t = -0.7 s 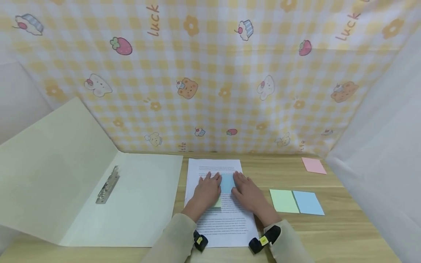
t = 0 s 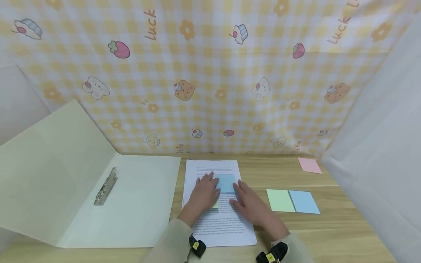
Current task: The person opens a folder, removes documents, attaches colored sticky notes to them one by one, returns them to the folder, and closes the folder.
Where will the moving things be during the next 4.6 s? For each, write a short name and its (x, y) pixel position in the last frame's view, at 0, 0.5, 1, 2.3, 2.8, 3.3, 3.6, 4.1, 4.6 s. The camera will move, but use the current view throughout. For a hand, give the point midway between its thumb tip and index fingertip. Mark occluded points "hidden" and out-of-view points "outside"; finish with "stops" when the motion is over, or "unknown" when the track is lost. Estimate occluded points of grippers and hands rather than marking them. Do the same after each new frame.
top page of white printed document: (214, 203) (214, 203) (214, 203) (214, 203) (205, 192) (192, 183) (173, 187) (167, 193) (163, 194)
left hand: (217, 185) (227, 204) (236, 215) (226, 206) (211, 200) (179, 197) (157, 200) (136, 199) unknown
right hand: (230, 192) (237, 207) (241, 208) stops

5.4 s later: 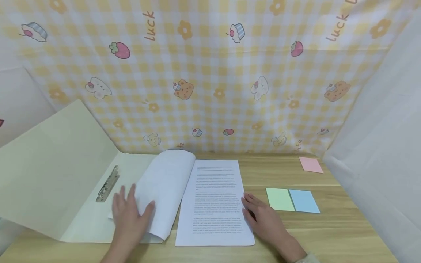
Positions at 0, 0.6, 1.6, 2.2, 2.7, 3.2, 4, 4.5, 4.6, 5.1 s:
pink sticky note pad: (311, 164) (311, 164) (311, 164) (311, 164) (309, 164) (308, 164) (306, 168) (304, 167) (302, 168) (289, 174)
left hand: (139, 195) (217, 207) unknown
right hand: (241, 206) (241, 206) (252, 191) (300, 168) (313, 169) (310, 170) (307, 174) (305, 169) (302, 170) (284, 173)

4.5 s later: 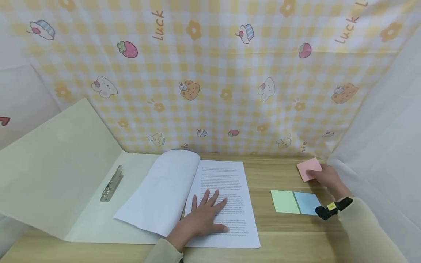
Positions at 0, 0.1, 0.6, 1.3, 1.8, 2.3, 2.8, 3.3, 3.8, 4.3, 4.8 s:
pink sticky note pad: (309, 169) (307, 170) (295, 176) (265, 179) (246, 185) (245, 187) (245, 191) (240, 198) (240, 201) (238, 201) (242, 202)
single pink sticky note: hidden hidden hidden hidden hidden hidden (243, 180) (234, 180) (230, 181) (226, 179) (210, 163)
right hand: (310, 172) (307, 172) (290, 176) (263, 169) (245, 174) (241, 175) (241, 177) (230, 193) (229, 196) (227, 198) (233, 199)

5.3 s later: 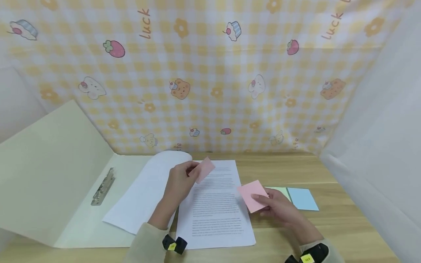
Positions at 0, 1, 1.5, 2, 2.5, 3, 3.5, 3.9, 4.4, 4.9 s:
pink sticky note pad: (254, 197) (325, 189) (326, 196) (322, 199) stops
single pink sticky note: (204, 169) (212, 179) (215, 181) (217, 182) (216, 182) (215, 181) (221, 181) (222, 182) (225, 185) (223, 186)
left hand: (198, 168) (206, 181) (210, 184) (211, 184) (211, 184) (210, 184) (213, 185) (216, 188) (220, 192) (207, 181)
right hand: (250, 196) (333, 186) (336, 193) (329, 195) (328, 198) (289, 184) (230, 179) stops

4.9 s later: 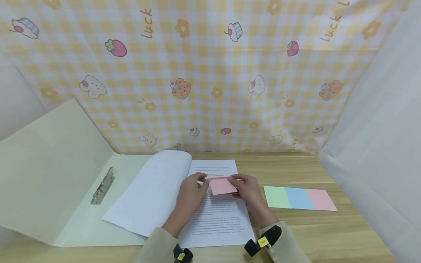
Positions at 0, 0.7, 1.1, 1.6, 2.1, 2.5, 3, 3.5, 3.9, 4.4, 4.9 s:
single pink sticky note: (223, 186) (221, 186) (218, 186) (216, 190) stops
left hand: (207, 180) (206, 179) (206, 181) (203, 185) (203, 185) (203, 186) (206, 187) (208, 191) stops
right hand: (227, 178) (225, 176) (224, 179) (222, 184) (222, 184) (221, 185) (221, 185) (221, 184) (221, 184) (208, 185) (202, 189)

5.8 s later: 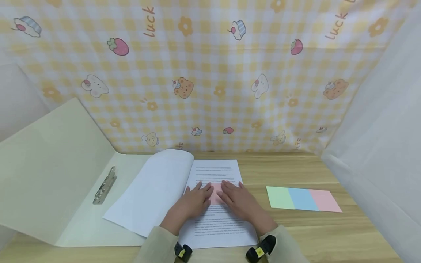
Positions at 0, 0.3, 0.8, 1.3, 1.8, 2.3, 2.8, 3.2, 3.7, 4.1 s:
top page of white printed document: (153, 194) (153, 194) (153, 194) (153, 194) (153, 194) (154, 195) (156, 195) (162, 195) (166, 191) (170, 189)
left hand: (211, 196) (211, 196) (210, 195) (208, 195) (161, 184) (121, 205) (123, 207) (126, 205) (131, 197) (141, 197)
right hand: (217, 190) (220, 191) (220, 199) (227, 208) (230, 212) (229, 212) unknown

